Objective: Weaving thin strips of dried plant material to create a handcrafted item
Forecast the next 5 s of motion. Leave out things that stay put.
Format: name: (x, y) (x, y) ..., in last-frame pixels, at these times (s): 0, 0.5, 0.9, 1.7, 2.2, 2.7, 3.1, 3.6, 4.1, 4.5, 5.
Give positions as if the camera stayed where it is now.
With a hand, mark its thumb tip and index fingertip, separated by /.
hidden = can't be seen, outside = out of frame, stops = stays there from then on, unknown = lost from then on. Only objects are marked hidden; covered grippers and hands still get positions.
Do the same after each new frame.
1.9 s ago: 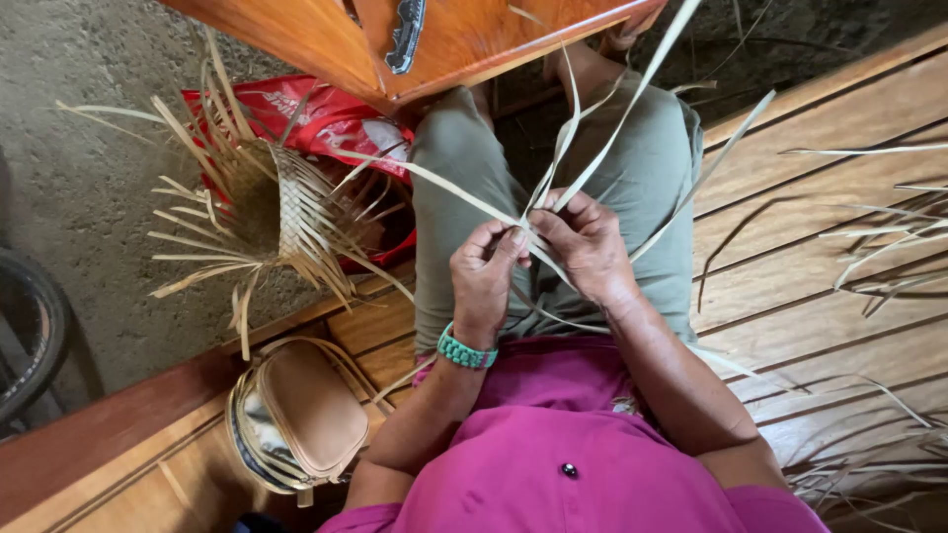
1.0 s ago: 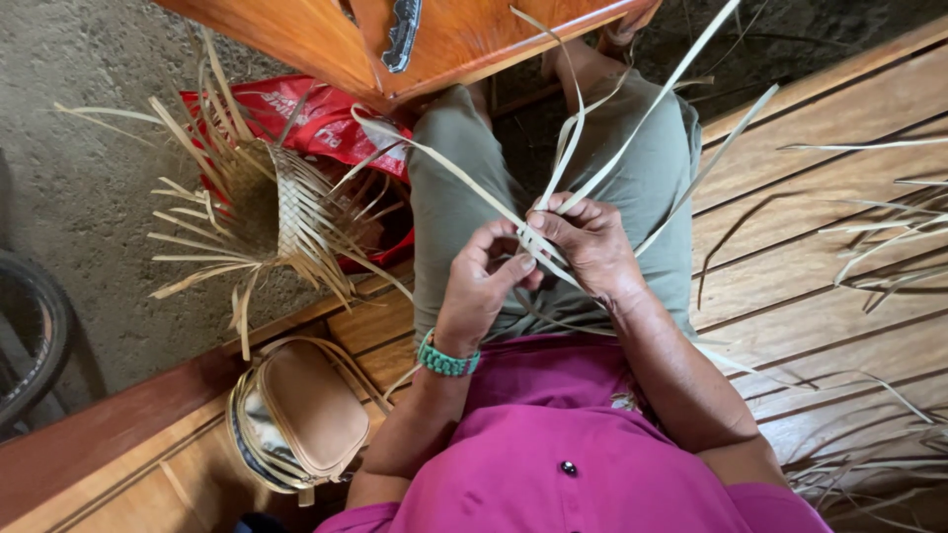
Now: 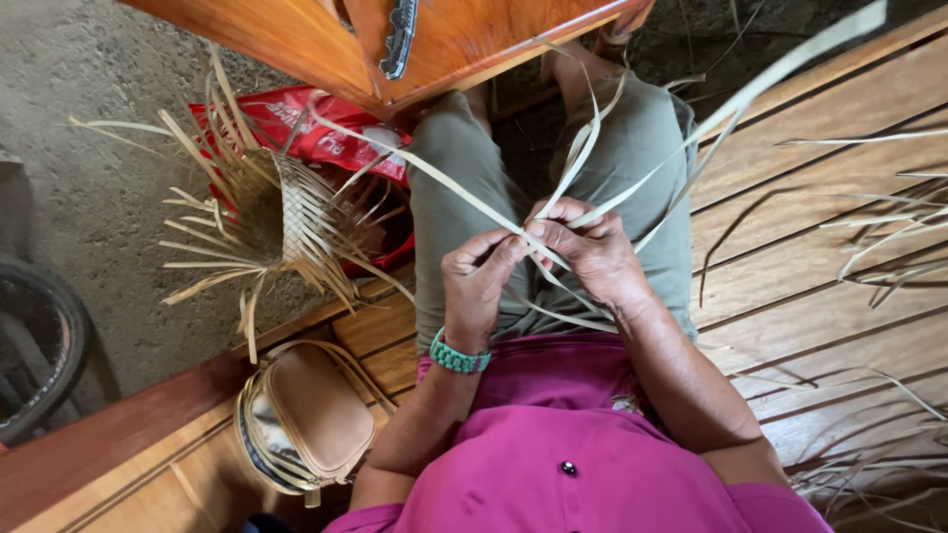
right hand: (525, 227)/(524, 223) (528, 258)/(531, 242) (509, 244)/(503, 235) (513, 252)/(510, 249) (532, 233)/(526, 237) (540, 229)/(537, 236) (533, 232)/(531, 227) (531, 243)/(527, 228) (534, 238)/(534, 228) (534, 235)/(535, 228) (542, 232)/(539, 228)

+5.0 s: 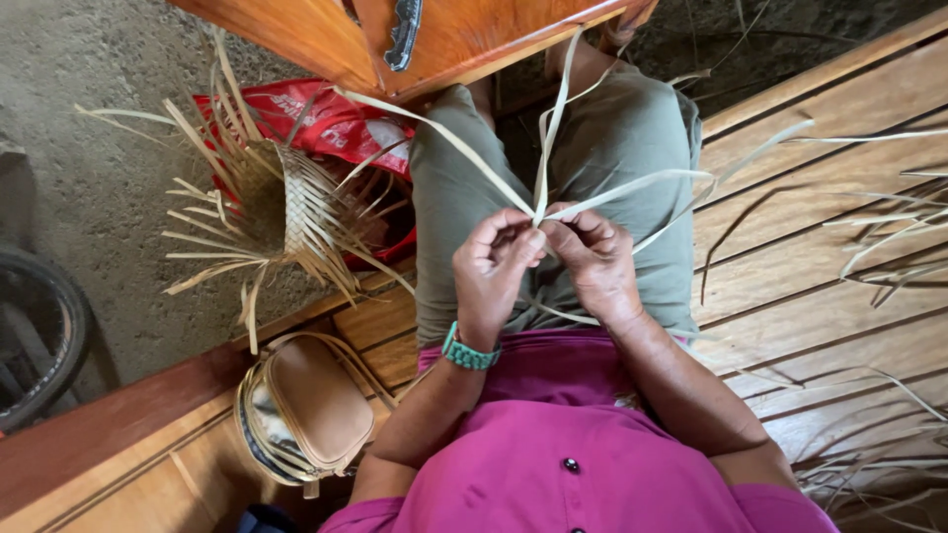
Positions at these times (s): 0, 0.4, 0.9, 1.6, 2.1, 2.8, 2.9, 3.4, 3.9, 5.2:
right hand: (546, 225)/(543, 220) (543, 220)/(539, 221) (541, 221)/(538, 235) (545, 225)/(544, 227) (535, 224)/(535, 216) (547, 223)/(539, 222) (543, 228)/(539, 227) (525, 222)/(523, 224) (548, 222)/(544, 223) (551, 225)/(546, 224)

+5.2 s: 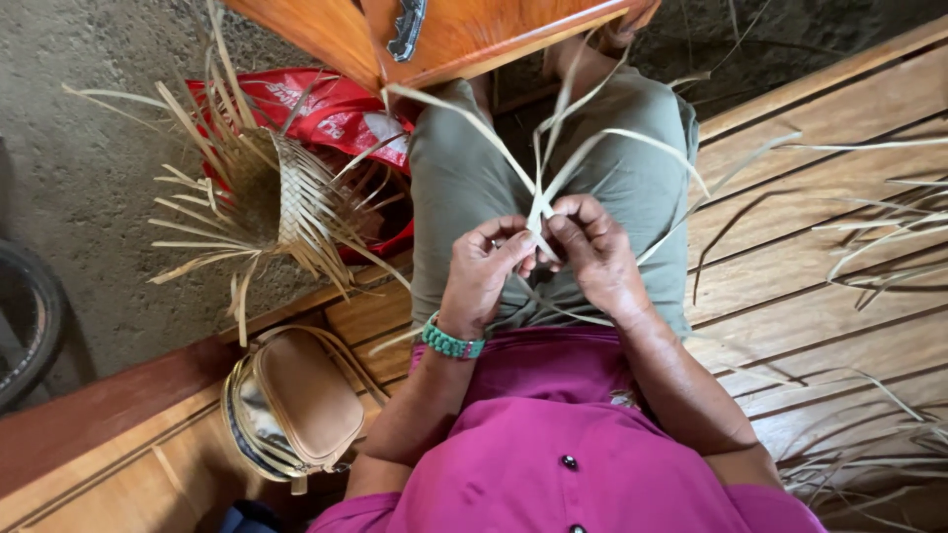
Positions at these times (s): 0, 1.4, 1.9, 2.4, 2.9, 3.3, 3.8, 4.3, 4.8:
bunch of interlaced pale palm strips: (539, 212) (531, 237) (574, 201) (553, 164) (550, 195) (539, 232) (567, 165) (598, 90) (582, 23)
left hand: (532, 236)/(530, 222) (526, 255)/(532, 237) (562, 222)/(569, 207) (550, 180)/(557, 171) (546, 212)/(553, 203) (535, 248)/(534, 229) (559, 171)/(565, 158) (593, 99)/(592, 90) (576, 29)/(584, 34)
right hand: (553, 222)/(548, 221) (548, 264)/(544, 279) (588, 218)/(576, 229) (603, 189)/(596, 172) (555, 220)/(556, 203) (545, 263)/(551, 273) (555, 192)/(558, 207) (650, 56)/(679, 66) outside

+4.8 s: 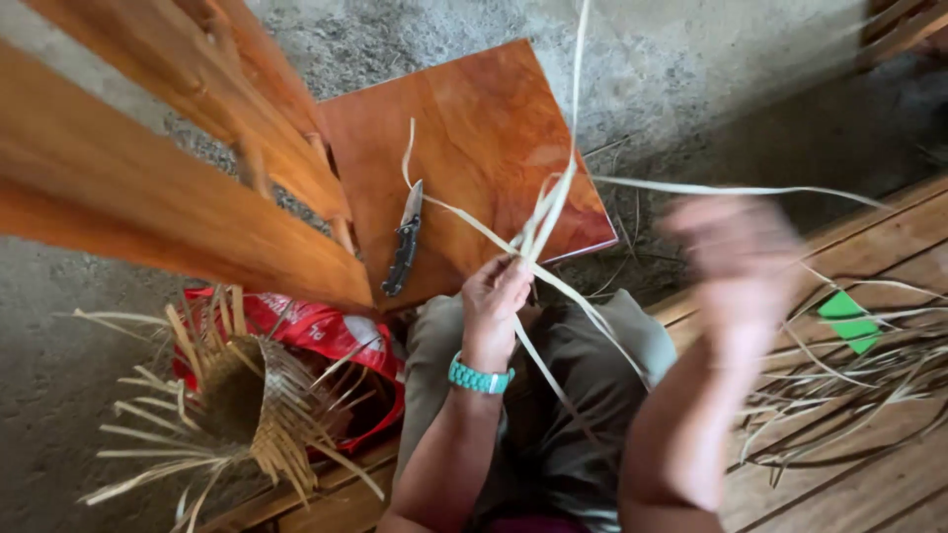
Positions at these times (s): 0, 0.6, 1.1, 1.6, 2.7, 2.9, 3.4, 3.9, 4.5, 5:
bunch of interlaced pale palm strips: (526, 258) (534, 261) (541, 275) (578, 270) (567, 287) (566, 287) stops
left hand: (523, 262)/(528, 263) (533, 270)/(528, 259) (530, 270)/(525, 258) (572, 295)/(551, 265) (558, 293)/(559, 289) (559, 292)/(558, 288) (559, 291)/(558, 292) stops
right hand: (715, 214)/(676, 219) (532, 272)/(531, 267) (545, 279)/(544, 287) (576, 272)/(576, 275) (572, 292)/(573, 300) (570, 290)/(571, 299) (567, 290)/(569, 302) (562, 293)/(563, 298) (558, 300)/(559, 275) (562, 296)/(560, 283)

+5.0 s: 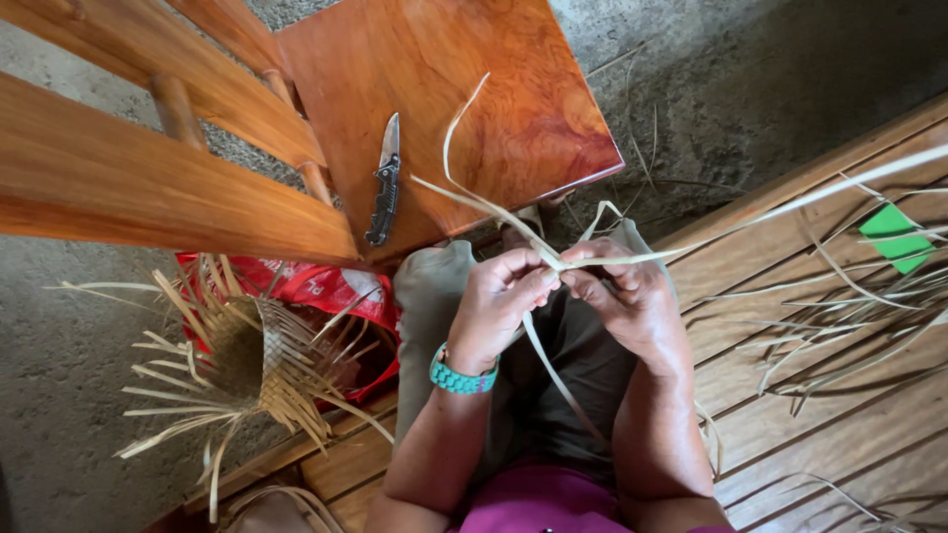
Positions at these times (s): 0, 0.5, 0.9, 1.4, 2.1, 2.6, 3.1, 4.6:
bunch of interlaced pale palm strips: (558, 264) (557, 263) (557, 261) (554, 264) (563, 267) (559, 272) (548, 278) (538, 294)
left hand: (559, 273)/(559, 275) (557, 274)/(558, 273) (556, 276)/(553, 261) (557, 280)/(550, 266) (554, 268)/(549, 263) (565, 277)/(543, 283) (534, 284)/(546, 269) (530, 298)/(543, 279)
right hand: (561, 275)/(559, 260) (561, 275)/(561, 264) (566, 273)/(565, 258) (567, 272)/(567, 259) (578, 272)/(577, 262) (578, 274)/(575, 265) (565, 284)/(563, 284) (551, 297)/(548, 293)

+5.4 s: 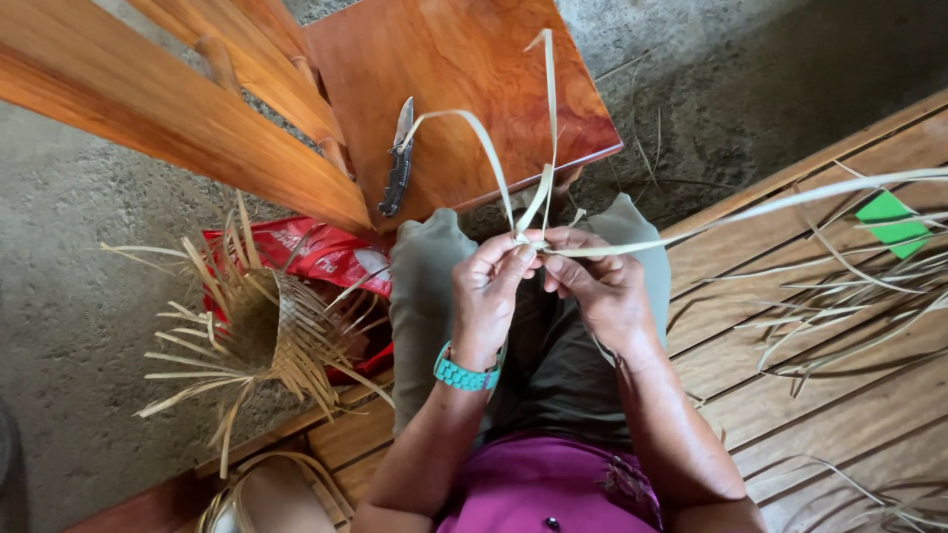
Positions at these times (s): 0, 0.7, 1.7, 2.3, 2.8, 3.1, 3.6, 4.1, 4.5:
bunch of interlaced pale palm strips: (532, 244) (541, 241) (547, 244) (547, 242) (548, 238) (550, 240) (547, 243) stops
right hand: (548, 257)/(547, 235) (557, 266)/(560, 258) (556, 241)/(547, 231) (557, 243)/(551, 227) (554, 242)/(553, 230) (562, 240)/(559, 231) (556, 245)/(549, 235) stops

